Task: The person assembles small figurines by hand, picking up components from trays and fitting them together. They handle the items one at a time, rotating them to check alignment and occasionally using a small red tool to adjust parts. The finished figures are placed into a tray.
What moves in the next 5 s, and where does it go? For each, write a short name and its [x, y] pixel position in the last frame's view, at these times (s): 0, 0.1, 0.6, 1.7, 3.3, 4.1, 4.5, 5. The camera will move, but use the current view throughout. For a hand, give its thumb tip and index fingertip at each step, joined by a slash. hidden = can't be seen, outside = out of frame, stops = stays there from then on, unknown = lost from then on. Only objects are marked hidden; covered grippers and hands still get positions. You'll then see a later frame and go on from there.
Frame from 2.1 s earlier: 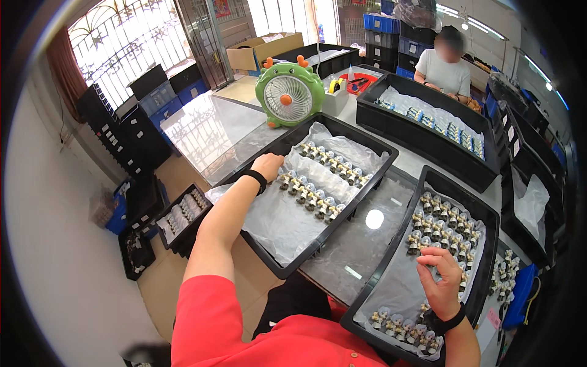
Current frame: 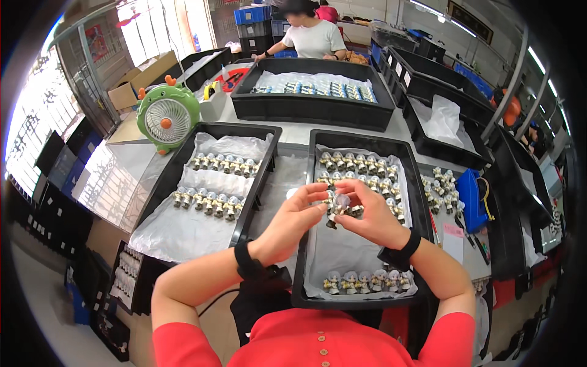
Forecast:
white-haired figurine: [338, 207] [338, 201] [334, 205] [332, 209] [330, 216] [328, 215] [327, 214] [298, 185]
left hand: [324, 206]/[327, 188] [327, 205]/[333, 189] [329, 211]/[331, 195] [331, 213]/[335, 195] [318, 200]/[342, 201] [317, 198]/[341, 198] [316, 197]/[339, 197] [306, 169]/[313, 166]
right hand: [341, 220]/[340, 191] [337, 211]/[342, 182] [334, 224]/[337, 187] [331, 231]/[337, 186] [330, 243]/[339, 186] [328, 243]/[333, 197] [331, 238]/[331, 207] [347, 217]/[348, 205]

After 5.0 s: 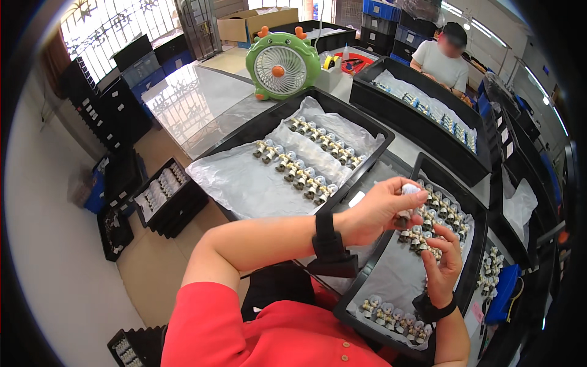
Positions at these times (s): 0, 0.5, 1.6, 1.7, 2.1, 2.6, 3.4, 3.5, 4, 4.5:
white-haired figurine: [406, 204] [302, 197] [326, 193] stops
white-haired figurine: [371, 306] [371, 306] [390, 266] [393, 261] [409, 252] stops
white tissue sheet: [246, 183] [246, 183] [246, 183] [246, 183] [261, 191] [271, 192] [319, 168] [324, 169] [307, 164] [309, 156]
left hand: [422, 193]/[422, 192] [310, 202]/[312, 193] [402, 272]/[413, 230] [387, 269]/[403, 233] [242, 209]/[255, 188] [247, 219]/[253, 210] [322, 143]/[323, 138] [328, 144]/[329, 138] [284, 187]/[283, 179] [290, 150]/[287, 115]
right hand: [422, 254]/[428, 244] [423, 251]/[425, 245] [385, 286]/[398, 251] [387, 285]/[402, 252] [403, 273]/[418, 241] [401, 274]/[414, 242] [400, 269]/[412, 240] stops

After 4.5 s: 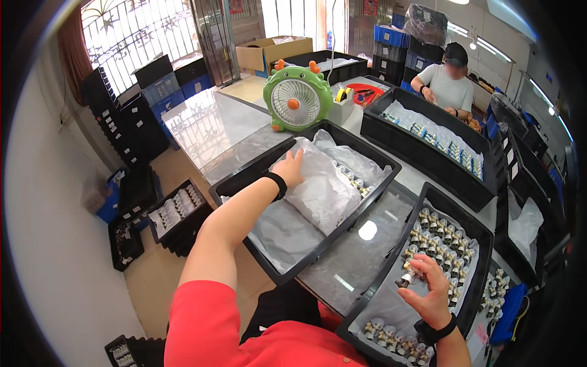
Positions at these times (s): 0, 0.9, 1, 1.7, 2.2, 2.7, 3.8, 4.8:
white-haired figurine: [408, 275] [406, 276] [405, 277] [406, 277] [406, 278] [410, 278] [318, 245] [313, 237]
white tissue sheet: [320, 187] [316, 208] [315, 208] [309, 181] [319, 181] [315, 185] stops
left hand: [302, 181]/[300, 148] [348, 207]/[349, 195] [343, 207]/[342, 196] [360, 198]/[363, 185] [330, 218]/[329, 218] [398, 276]/[408, 252] [321, 248]/[318, 240] [311, 237]/[308, 236]
right hand: [401, 292]/[414, 265] [399, 293]/[411, 265] [398, 293]/[411, 265] [398, 295]/[411, 267] [398, 295]/[409, 267] [396, 297]/[425, 260] [421, 276]/[433, 250] [423, 268]/[426, 257]

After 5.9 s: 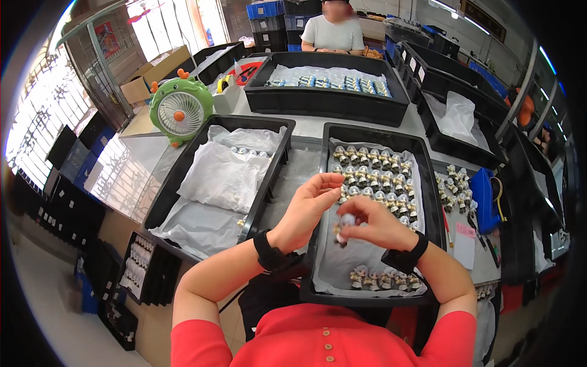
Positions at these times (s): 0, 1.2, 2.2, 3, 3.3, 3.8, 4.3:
white-haired figurine: [344, 229] [348, 197] [345, 197] [346, 199] [342, 207] [341, 204] [340, 201]
left hand: [340, 192]/[344, 181] [338, 199]/[344, 179] [342, 204]/[339, 187] [337, 201]/[344, 190] [337, 199]/[353, 198] [334, 193]/[357, 192] [333, 194]/[352, 188]
right hand: [343, 235]/[342, 218] [347, 225]/[352, 178] [344, 227]/[350, 181] [346, 228]/[357, 178] [346, 229]/[344, 186] [342, 234]/[348, 178] [347, 222]/[349, 188]

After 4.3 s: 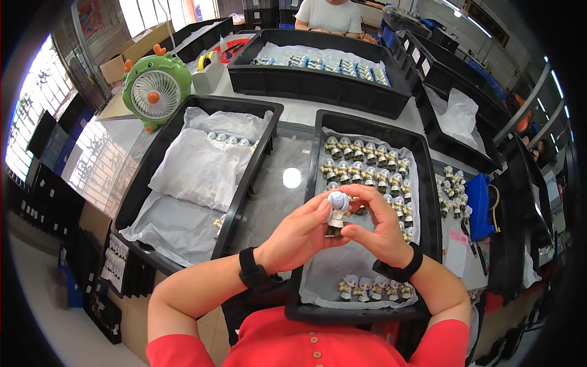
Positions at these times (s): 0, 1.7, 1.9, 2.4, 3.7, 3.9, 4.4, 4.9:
white-haired figurine: [337, 212] [334, 208] [330, 208] [211, 195] [209, 221] stops
white-haired figurine: hidden hidden hidden hidden [380, 225] [380, 229] [347, 205] [340, 210]
left hand: [328, 199]/[349, 190] [328, 194]/[346, 187] [333, 195]/[339, 182] [218, 196]/[219, 187] [333, 232]/[341, 224] [350, 226]/[354, 211] [340, 214]/[344, 187] [338, 217]/[341, 193]
right hand: [341, 232]/[346, 191] [340, 231]/[339, 205] [344, 232]/[342, 214] [359, 217]/[359, 204] [384, 234]/[381, 220] [379, 232]/[377, 215] [344, 218]/[350, 188] [339, 227]/[344, 192]

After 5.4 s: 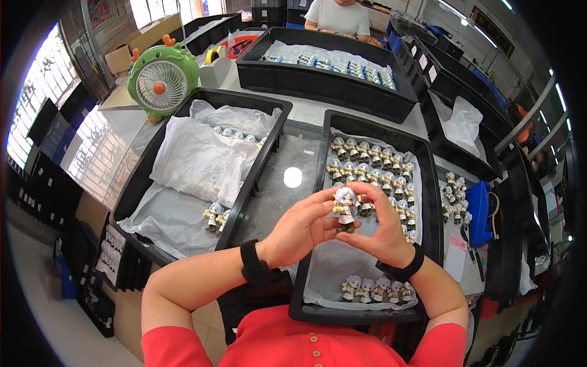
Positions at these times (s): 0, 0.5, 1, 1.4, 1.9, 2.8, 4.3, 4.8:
white-haired figurine: [345, 208] [346, 208] [341, 212] [342, 207] [341, 212] [330, 222] [341, 226] [345, 233]
small flat red tool: hidden hidden hidden hidden hidden [436, 225] [362, 216] [369, 216]
left hand: [329, 202]/[348, 188] [336, 204]/[343, 184] [342, 208]/[351, 192] [350, 221]/[349, 192] [351, 225]/[346, 199] [335, 228]/[341, 205] [355, 245]/[361, 217] [354, 252]/[361, 223]
right hand: [341, 237]/[354, 187] [342, 235]/[356, 185] [343, 229]/[353, 189] [343, 228]/[353, 190] [335, 236]/[352, 191] [442, 234]/[439, 233] [363, 209]/[366, 201] [369, 212]/[373, 203]

